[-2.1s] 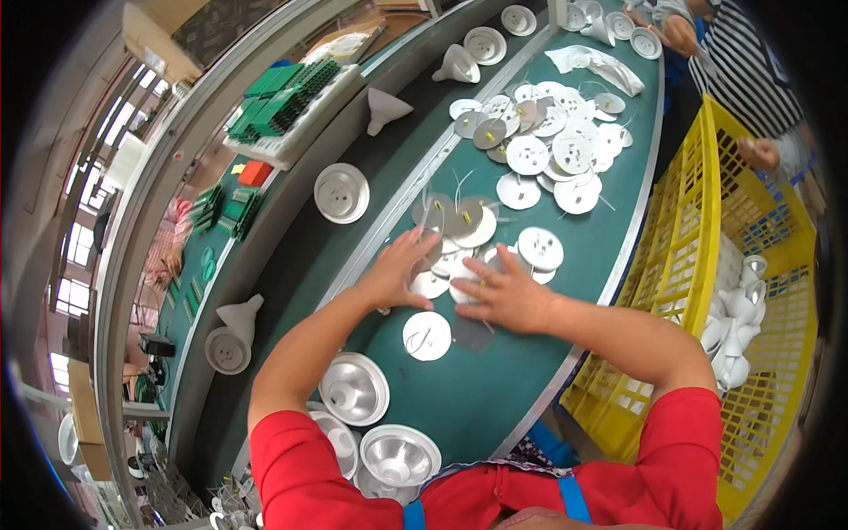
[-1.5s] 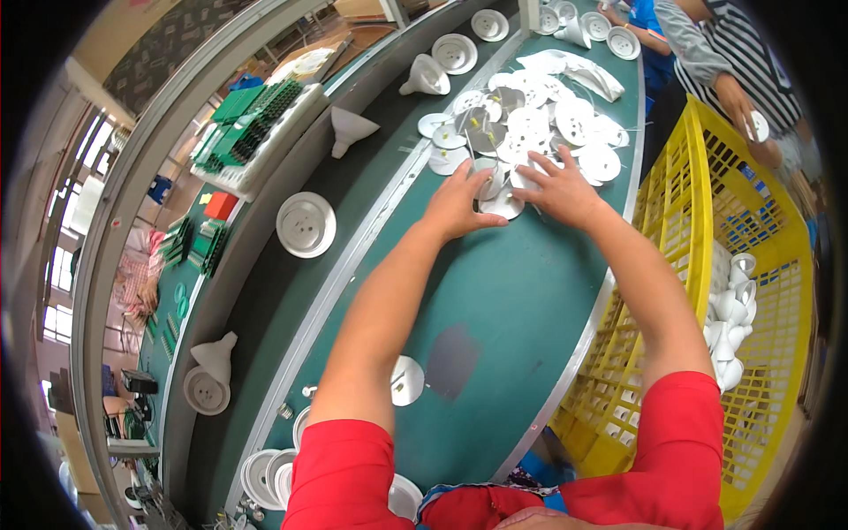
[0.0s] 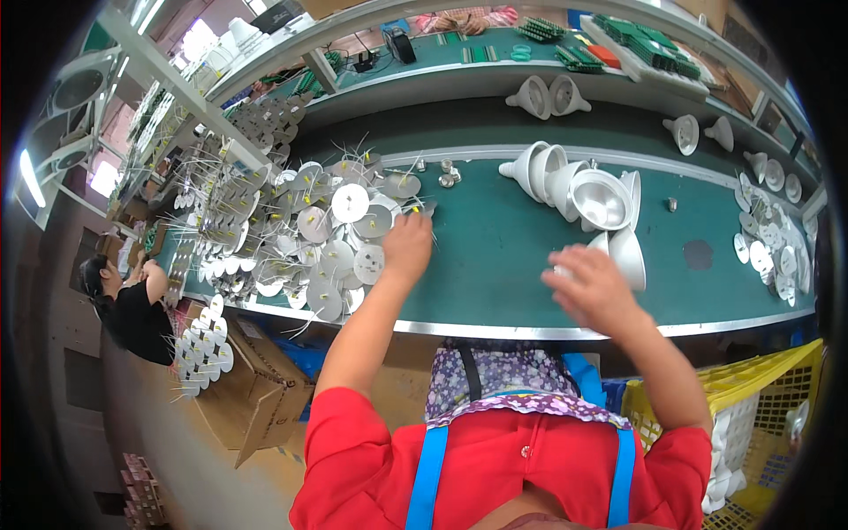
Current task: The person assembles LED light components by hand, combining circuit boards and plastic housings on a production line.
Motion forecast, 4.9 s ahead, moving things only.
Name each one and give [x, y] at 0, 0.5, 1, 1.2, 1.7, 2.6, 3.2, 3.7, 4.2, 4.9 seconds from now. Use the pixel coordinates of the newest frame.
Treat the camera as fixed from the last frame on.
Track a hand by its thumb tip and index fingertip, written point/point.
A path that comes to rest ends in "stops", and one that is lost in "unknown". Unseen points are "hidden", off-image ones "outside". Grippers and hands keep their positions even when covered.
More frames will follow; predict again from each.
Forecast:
round LED circuit board: [417, 212] [495, 241] [540, 268] [564, 267] [572, 280] [639, 226] [607, 230] [582, 232] [548, 267] [524, 275]
white plastic lamp housing: [525, 168] [525, 168] [525, 168] [525, 168] [525, 168] [512, 191] [495, 211] [480, 239] [513, 268] [528, 272]
white plastic lamp housing: [547, 174] [547, 174] [547, 174] [547, 174] [547, 174] [536, 200] [523, 219] [514, 188] stops
left hand: [422, 232]/[424, 224] [477, 238]/[480, 240] [511, 268]/[517, 250] [536, 306]/[546, 274] [555, 292]/[563, 301] [520, 185]/[506, 176] [510, 205]/[501, 194] [442, 231]/[459, 220] [470, 265]/[504, 245] [487, 265]/[514, 243]
right hand: [564, 295]/[552, 277] [533, 271]/[534, 243] [538, 305]/[549, 256] [559, 298]/[571, 263] [569, 315]/[581, 261] [630, 255]/[648, 211] [599, 253]/[612, 218] [571, 276]/[587, 214] [552, 312]/[550, 247] [547, 313]/[531, 269]

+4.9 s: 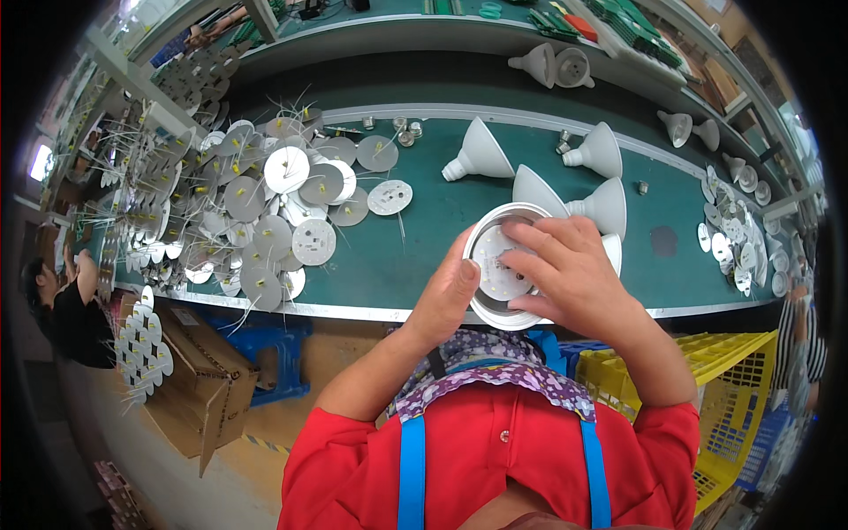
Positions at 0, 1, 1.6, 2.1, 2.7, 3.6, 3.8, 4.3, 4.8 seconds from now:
round LED circuit board: [502, 265] [494, 269] [497, 278] hidden hidden hidden hidden [483, 74] [481, 80]
white plastic lamp housing: [510, 265] [498, 276] [501, 284] [513, 317] [466, 297] [456, 295] [462, 284] [473, 79] [479, 82]
left hand: [466, 259]/[488, 224] [472, 266]/[470, 238] [473, 271]/[482, 253] [468, 313]/[487, 285] [408, 286]/[425, 261] [446, 287]/[443, 263] [457, 296]/[461, 263] [450, 78]/[446, 67] [464, 81]/[457, 65]
right hand: [525, 307]/[512, 260] [515, 280]/[527, 234] [515, 294]/[529, 246] [540, 242]/[515, 241] [523, 236]/[514, 240] [534, 239]/[525, 247] [526, 239]/[522, 245] [582, 187]/[579, 175] [578, 243]/[585, 224]

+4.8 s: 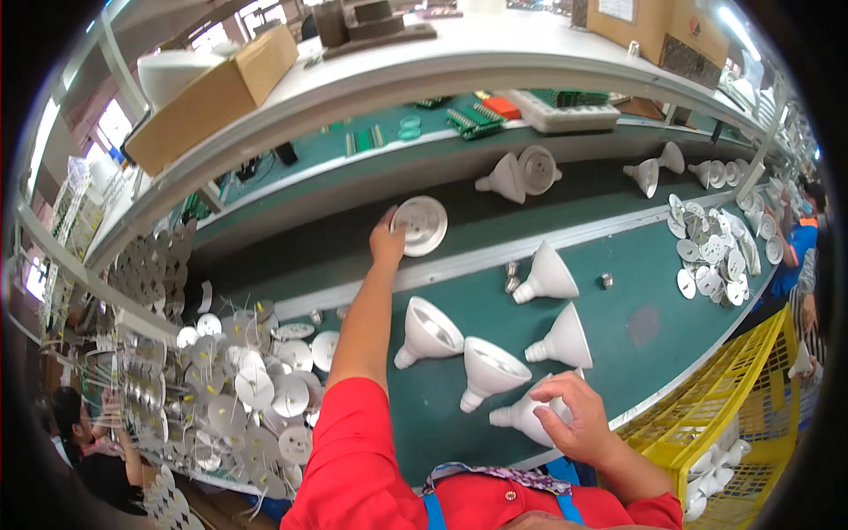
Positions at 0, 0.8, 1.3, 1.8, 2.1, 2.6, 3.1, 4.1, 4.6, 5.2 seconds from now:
round LED circuit board: [419, 225] [438, 243] [438, 243] hidden hidden hidden hidden hidden hidden hidden
round LED circuit board: [326, 351] [326, 351] [404, 422] [406, 423] [460, 423] [523, 438] [574, 368] [502, 436] [495, 436] [487, 443]
white plastic lamp housing: [427, 333] [427, 333] [427, 333] [427, 333] [427, 333] [427, 333] [440, 310] [441, 444] [454, 448] [459, 451]
left hand: [405, 224]/[395, 207] [344, 395]/[345, 392] [439, 466]/[457, 460] [488, 452]/[504, 450] [447, 461]/[447, 454] [475, 445]/[481, 437] [446, 294]/[415, 293] [410, 455]/[412, 403] [424, 458]/[426, 410] [428, 458]/[432, 410]
right hand: [537, 413]/[540, 395] [472, 478]/[472, 465] [458, 515]/[463, 468] [470, 512]/[481, 485] [508, 493]/[523, 452] [535, 490]/[524, 432] [568, 421]/[590, 352] [523, 473]/[480, 447] [517, 470]/[473, 444] [505, 469]/[466, 451]

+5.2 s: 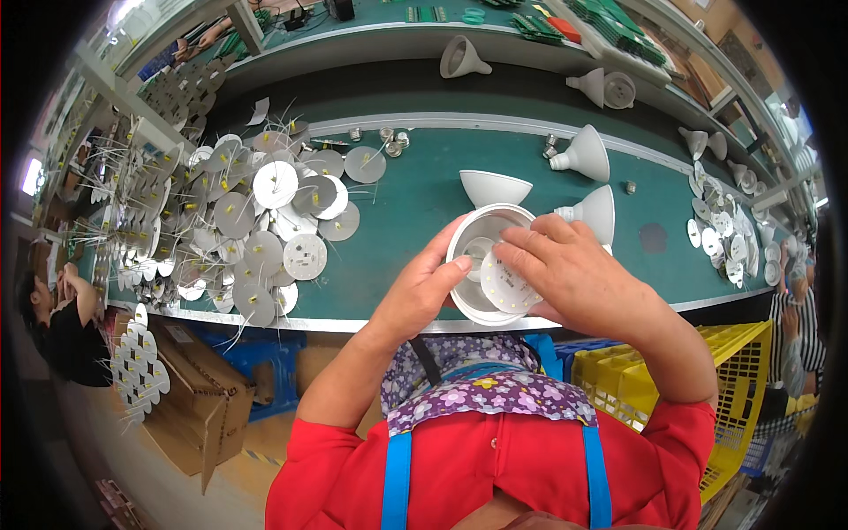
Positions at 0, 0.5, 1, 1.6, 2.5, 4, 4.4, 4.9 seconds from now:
round LED circuit board: [510, 278] [491, 276] [481, 266] [483, 271] [483, 289] hidden hidden [440, 81]
white plastic lamp housing: [493, 264] [487, 269] [484, 275] [487, 279] [487, 273] [509, 325] [502, 310] [458, 65]
left hand: [464, 259]/[470, 219] [460, 268]/[477, 241] [474, 283]/[462, 235] [474, 281]/[469, 241] [451, 283]/[465, 245] [487, 340]/[518, 324] [476, 328]/[507, 311] [416, 78]/[426, 60]
right hand: [536, 294]/[507, 254] [509, 287]/[489, 246] [503, 280]/[518, 251] [503, 278]/[516, 258] [506, 293]/[520, 269] [513, 240]/[513, 253] [496, 251]/[493, 253] [572, 205]/[568, 189]

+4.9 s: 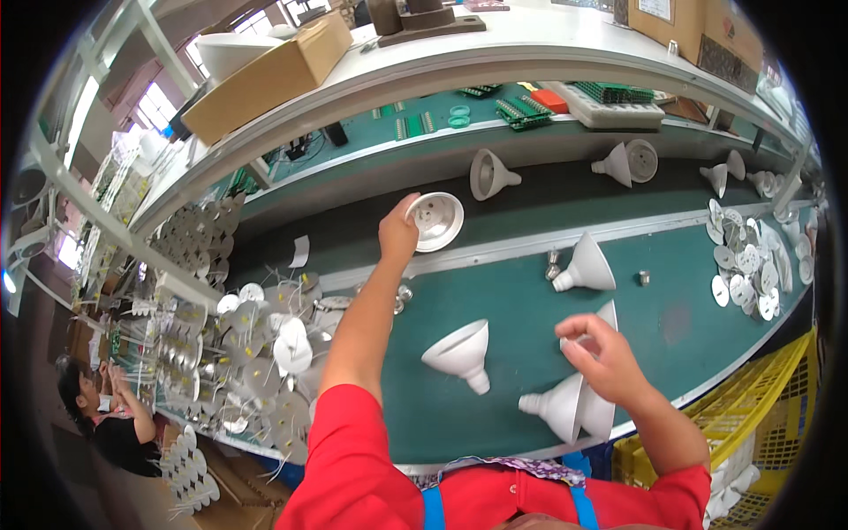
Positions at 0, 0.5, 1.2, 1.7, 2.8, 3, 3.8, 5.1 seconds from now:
round LED circuit board: [432, 217] [456, 201] hidden hidden hidden hidden hidden hidden
white plastic lamp housing: [433, 221] [469, 219] stops
round LED circuit board: hidden hidden [359, 333] [378, 351] [507, 468] [532, 439] [537, 459] [490, 469]
white plastic lamp housing: [461, 354] [461, 354] [461, 354] [461, 354] [461, 354] [461, 354] [484, 386] [503, 440]
left hand: [410, 216]/[416, 194] [427, 222]/[415, 206] [399, 325]/[402, 318] [374, 331]/[377, 327] [464, 435]/[473, 429] [447, 414]/[454, 407] [460, 411]/[467, 367] [484, 455]/[483, 399]
right hand: [566, 350]/[563, 331] [594, 361]/[593, 340] [542, 433]/[540, 418] [535, 456]/[533, 441] [535, 451]/[519, 407] [553, 435]/[537, 390] [557, 441]/[562, 386] [540, 453]/[520, 420]

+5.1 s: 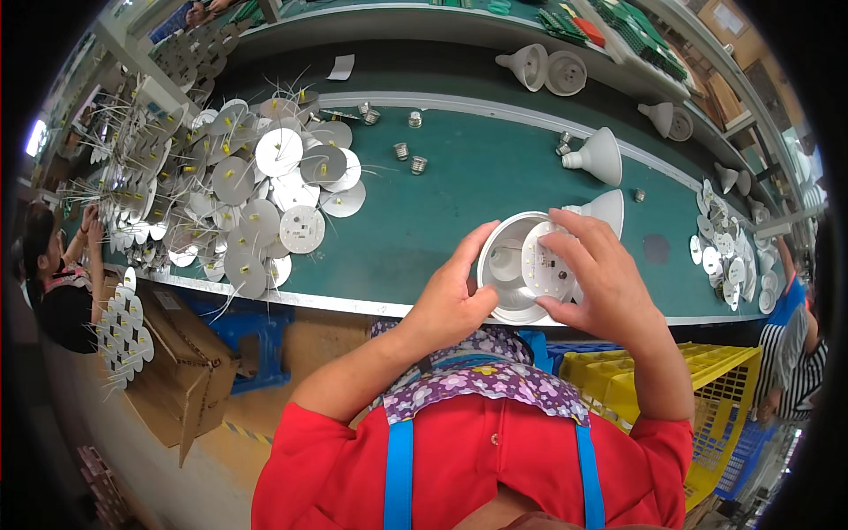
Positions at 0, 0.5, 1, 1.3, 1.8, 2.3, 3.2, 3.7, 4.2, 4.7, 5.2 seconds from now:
round LED circuit board: [550, 262] [538, 273] [518, 273] [511, 274] [503, 268] [502, 266] [499, 268] hidden hidden hidden hidden
white plastic lamp housing: [522, 268] [518, 264] [519, 269] [514, 268] [504, 274] [503, 274] [500, 266] [522, 311] [523, 312] [512, 301] [517, 313]
left hand: [489, 291]/[495, 227] [487, 290]/[490, 227] [490, 293]/[493, 231] [485, 294]/[489, 240] [491, 282]/[487, 233] [492, 280]/[487, 233] [483, 266]/[483, 231] [496, 327]/[523, 304] [498, 329]/[514, 299] [479, 313]/[497, 285] [495, 323]/[511, 291]
right hand: [551, 299]/[549, 244] [547, 310]/[539, 259] [533, 307]/[522, 265] [534, 297]/[534, 249] [521, 290]/[544, 260] [522, 280]/[544, 265] [525, 289]/[539, 264] [533, 233]/[523, 235] [533, 240]/[540, 235] [539, 263]/[532, 255] [531, 222]/[530, 237]

